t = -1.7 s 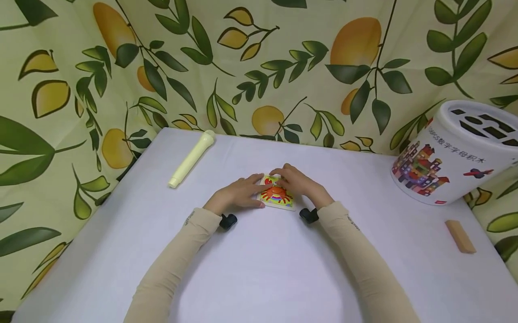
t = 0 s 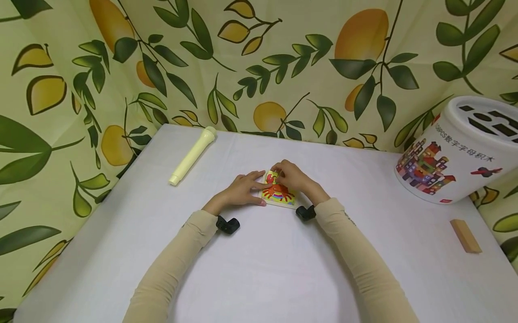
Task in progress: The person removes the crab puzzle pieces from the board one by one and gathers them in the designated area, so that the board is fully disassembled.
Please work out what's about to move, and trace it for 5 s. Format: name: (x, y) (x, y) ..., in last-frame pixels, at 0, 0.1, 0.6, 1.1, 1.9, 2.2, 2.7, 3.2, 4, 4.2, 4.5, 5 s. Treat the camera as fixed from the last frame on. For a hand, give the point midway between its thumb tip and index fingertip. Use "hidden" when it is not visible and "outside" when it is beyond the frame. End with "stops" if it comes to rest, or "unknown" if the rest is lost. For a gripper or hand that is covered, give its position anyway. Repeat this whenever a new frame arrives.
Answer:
crab claw corner puzzle piece: (270, 179) (270, 178) (284, 172) (315, 180) stops
crab eyes puzzle piece: (281, 181) (281, 181) (281, 181) (281, 181) (281, 181) (281, 181) (281, 181) (281, 179) (282, 178) (296, 174) (322, 176) (332, 182)
right hand: (276, 176) (276, 175) (293, 168) (325, 175) (321, 175) (300, 171) (280, 179) (279, 181) (288, 173) (302, 170) (328, 172) (341, 178)

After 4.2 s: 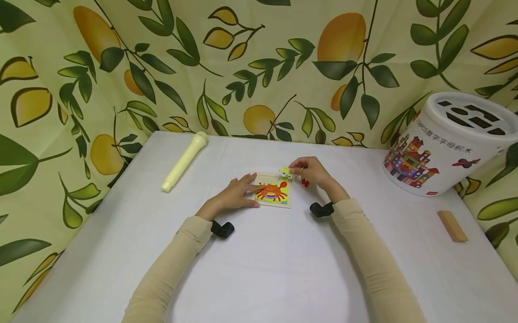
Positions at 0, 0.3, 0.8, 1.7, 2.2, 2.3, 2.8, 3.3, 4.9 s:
crab eyes puzzle piece: (286, 174) (311, 175) (322, 181) stops
crab claw corner puzzle piece: (283, 184) (283, 184) (283, 184) (283, 184) (283, 184) (283, 182) (284, 180) (285, 179) (340, 183)
right hand: (292, 170) (318, 171) (331, 177) (297, 178) (282, 186) (282, 186) (282, 186) (283, 180) (338, 175)

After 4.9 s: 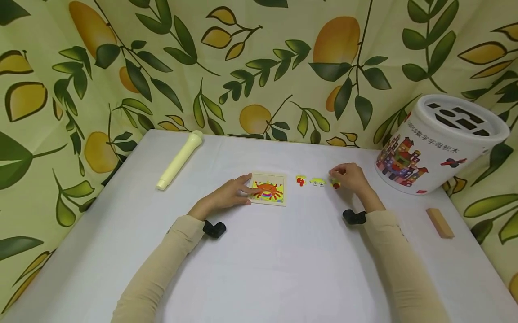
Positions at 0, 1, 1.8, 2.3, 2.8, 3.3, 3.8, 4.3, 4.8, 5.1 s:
crab legs edge puzzle piece: hidden (260, 188) (262, 185) (279, 176) (301, 193) stops
right hand: (332, 174) (262, 190) (263, 186) (284, 176) (309, 192) (310, 191) (282, 181) (274, 184) stops

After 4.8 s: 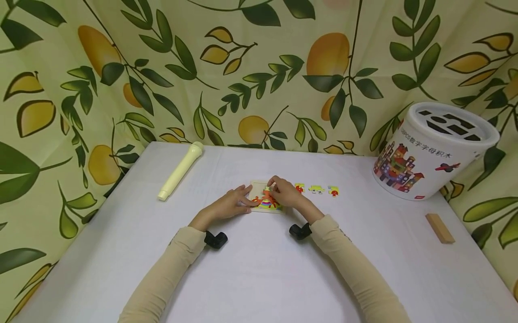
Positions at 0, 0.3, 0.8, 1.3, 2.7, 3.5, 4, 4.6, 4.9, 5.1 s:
orange crab body puzzle piece: (268, 193) (268, 191) (286, 188) (316, 200) hidden hidden hidden (318, 205) stops
crab legs edge puzzle piece: (278, 198) (278, 198) (278, 198) (278, 198) (276, 198) (277, 197) (279, 196) (326, 188) (335, 199) (336, 206)
right hand: (271, 190) (271, 191) (292, 185) (324, 198) (275, 200) (279, 196) (285, 193) (333, 186) (343, 196) (343, 201)

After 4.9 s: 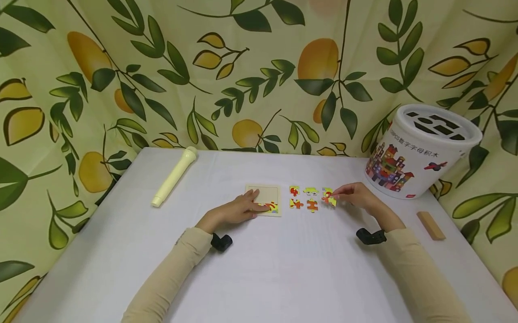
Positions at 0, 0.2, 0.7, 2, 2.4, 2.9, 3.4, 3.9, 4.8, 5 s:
crab legs corner puzzle piece: hidden hidden hidden (250, 207) (250, 206) (250, 206) (253, 200) (280, 208) (294, 219) (294, 219)
left hand: (264, 213) (263, 213) (264, 213) (248, 206) unknown
right hand: (337, 197) (336, 202) (337, 202) (255, 204) (254, 204) (254, 202) (257, 200) (287, 206) (300, 212) (285, 205)

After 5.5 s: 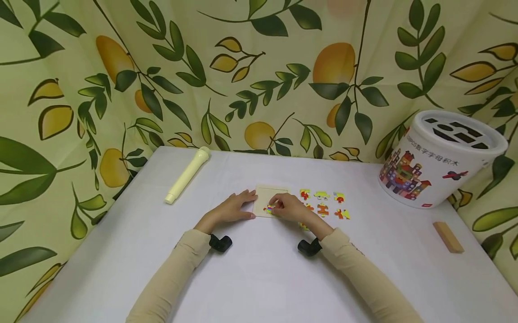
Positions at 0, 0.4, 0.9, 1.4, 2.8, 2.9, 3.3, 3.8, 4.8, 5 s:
blue-striped puzzle piece: (270, 209) (270, 208) (271, 208) (270, 209) (272, 205) (276, 204) (304, 211) (326, 225) (323, 227) hidden
right hand: (272, 210) (272, 212) (272, 211) (273, 212) (278, 203) (282, 201) (310, 208) (332, 221) (294, 204) (285, 207)

